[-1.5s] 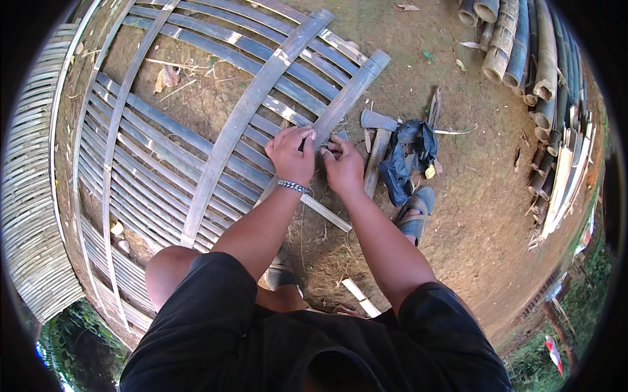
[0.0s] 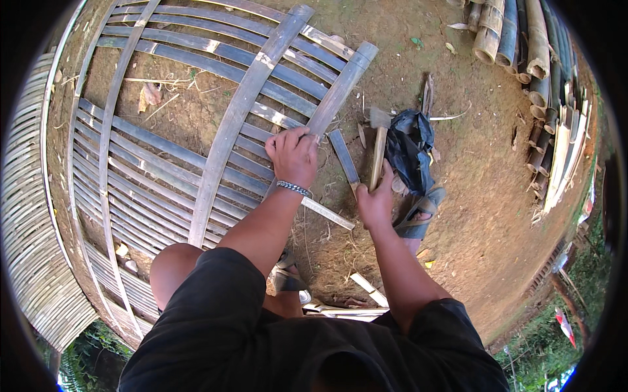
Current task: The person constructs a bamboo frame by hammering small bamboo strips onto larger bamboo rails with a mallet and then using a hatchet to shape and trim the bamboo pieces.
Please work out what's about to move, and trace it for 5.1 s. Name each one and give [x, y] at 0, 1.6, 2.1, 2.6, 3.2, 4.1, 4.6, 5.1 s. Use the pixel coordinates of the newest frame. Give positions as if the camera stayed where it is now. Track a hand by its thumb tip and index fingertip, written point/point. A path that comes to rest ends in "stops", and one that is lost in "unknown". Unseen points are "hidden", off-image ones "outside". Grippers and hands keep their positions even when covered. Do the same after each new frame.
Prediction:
hatchet with wooden handle: [379, 147] [340, 173] [340, 185] [354, 175] [342, 164] [375, 187] [341, 173] [344, 189]
left hand: [312, 143]/[313, 137] [299, 143]/[294, 120] [299, 144]/[294, 120] unknown
right hand: [362, 180]/[386, 160] [333, 200]/[342, 187] [328, 200]/[335, 190] [327, 197]/[334, 196] [325, 194]/[333, 188] [333, 198]/[339, 191] [326, 200]/[331, 197] [320, 201]/[324, 201]

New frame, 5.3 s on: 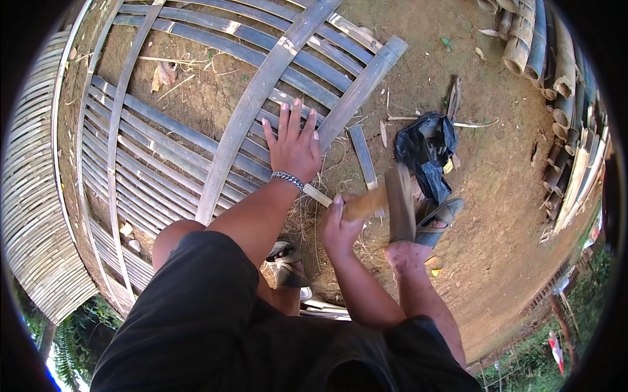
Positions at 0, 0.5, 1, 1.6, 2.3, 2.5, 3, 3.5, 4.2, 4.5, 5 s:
hatchet with wooden handle: [381, 200] [354, 173] [349, 172] [386, 177] [394, 154] [405, 177] [399, 164] [379, 140] [419, 169] [426, 173] [390, 144]
right hand: [331, 196]/[335, 196] [321, 194]/[323, 197] [319, 195]/[325, 196] [402, 174]/[401, 166] [412, 135]/[403, 124] [406, 131]/[398, 122] [410, 130]/[405, 122] [407, 134]/[405, 125] [401, 129]/[402, 120] [403, 130]/[403, 122] [401, 120]/[400, 112]

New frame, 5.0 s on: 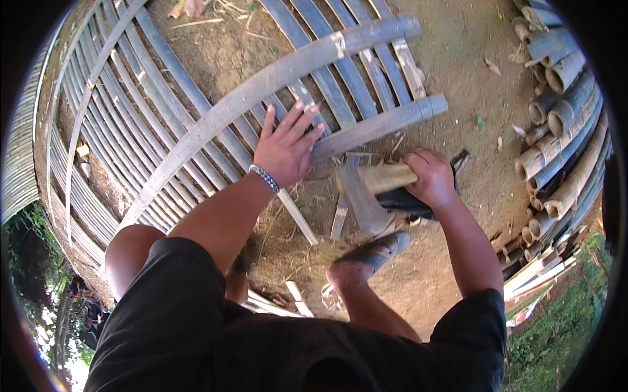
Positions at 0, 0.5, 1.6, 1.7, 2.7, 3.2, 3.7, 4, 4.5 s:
hatchet with wooden handle: [378, 183] [370, 165] [385, 190] [385, 191] [362, 191] stops
left hand: [304, 146]/[321, 126] [304, 149]/[321, 131] [306, 147]/[322, 130] [305, 147]/[321, 130] [312, 140]/[316, 108] [314, 137]/[301, 107] [324, 123]/[324, 128] [325, 121]/[327, 125] [275, 158]/[261, 134]
right hand: [401, 171]/[405, 164] [403, 177]/[406, 170] [365, 230]/[366, 232] [365, 228]/[365, 233] [334, 168]/[359, 158] [329, 134]/[333, 135] [324, 132]/[328, 142] [326, 130]/[331, 140] [324, 136]/[328, 142]

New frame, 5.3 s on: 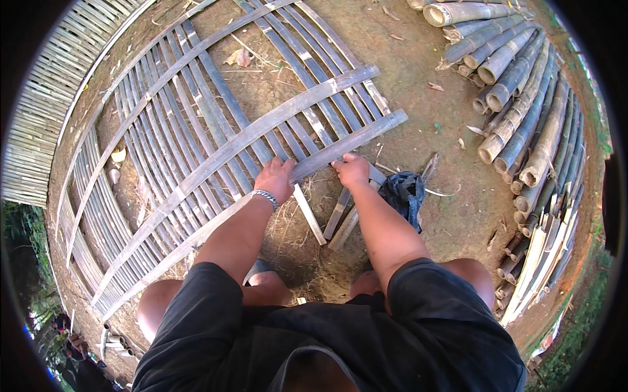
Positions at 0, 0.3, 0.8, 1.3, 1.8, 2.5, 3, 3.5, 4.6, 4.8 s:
hatchet with wooden handle: [357, 206] [357, 206] [357, 206] [357, 206] [367, 198] [343, 171] [324, 132] [362, 145] [331, 204] [328, 202]
left hand: [289, 186]/[292, 163] [289, 186]/[291, 163] [288, 187]/[291, 163] [292, 167]/[285, 158] [278, 88]/[263, 83] [280, 99]/[268, 89] [281, 98]/[270, 87] [281, 98]/[271, 88] [279, 90]/[265, 83] [279, 90]/[266, 82]
right hand: [332, 162]/[338, 165] [332, 161]/[336, 163] [332, 164]/[342, 159] [354, 154]/[361, 149] [353, 209]/[372, 196] [336, 178]/[346, 167] [322, 140]/[330, 132] [342, 146]/[352, 140] [314, 203]/[313, 209] [310, 198]/[309, 204]

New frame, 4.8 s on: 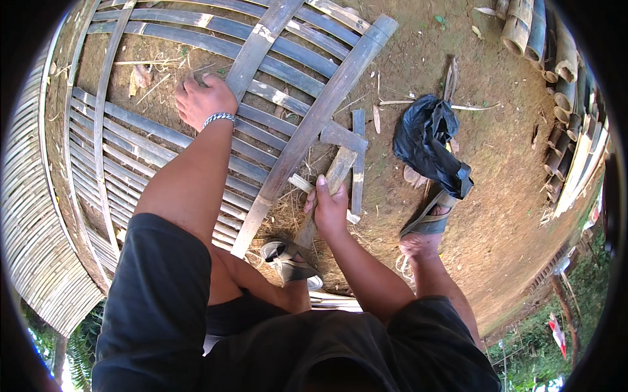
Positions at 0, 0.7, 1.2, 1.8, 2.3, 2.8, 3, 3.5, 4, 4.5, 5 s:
hatchet with wooden handle: [341, 164] [331, 167] [333, 167] [327, 165] [339, 163] [339, 162] [339, 161] [351, 169] [337, 164] [327, 159] [334, 163]
right hand: [318, 177]/[320, 181] [303, 175]/[303, 183] [303, 176]/[308, 183] [299, 175]/[300, 183] [311, 178]/[319, 179] [309, 178]/[318, 179] [309, 178]/[314, 186] [322, 196]/[335, 186] [329, 175]/[322, 178] [318, 179]/[315, 181] [322, 178]/[319, 181]

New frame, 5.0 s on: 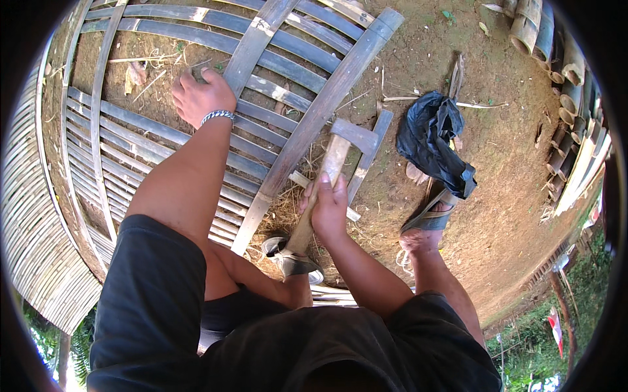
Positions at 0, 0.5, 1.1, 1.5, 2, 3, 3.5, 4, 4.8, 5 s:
hatchet with wooden handle: [336, 159] [340, 162] [358, 167] [379, 159] [385, 114] [369, 101] [408, 119] [403, 140] [559, 250] [351, 163]
left hand: [205, 69]/[186, 71] [204, 69]/[185, 70] [205, 68]/[184, 70] [209, 67]/[190, 69] [209, 69]/[192, 71] [211, 69]/[194, 71] [210, 66]/[193, 70] [290, 132]/[269, 105] stops
right hand: [323, 175]/[320, 178] [324, 174]/[322, 177] [355, 187]/[365, 165] [401, 169]/[389, 147] [412, 94]/[397, 88] [385, 69]/[382, 68] [388, 155]/[390, 136] [372, 160]/[377, 149] [534, 221]/[545, 200] [332, 193]/[336, 182]

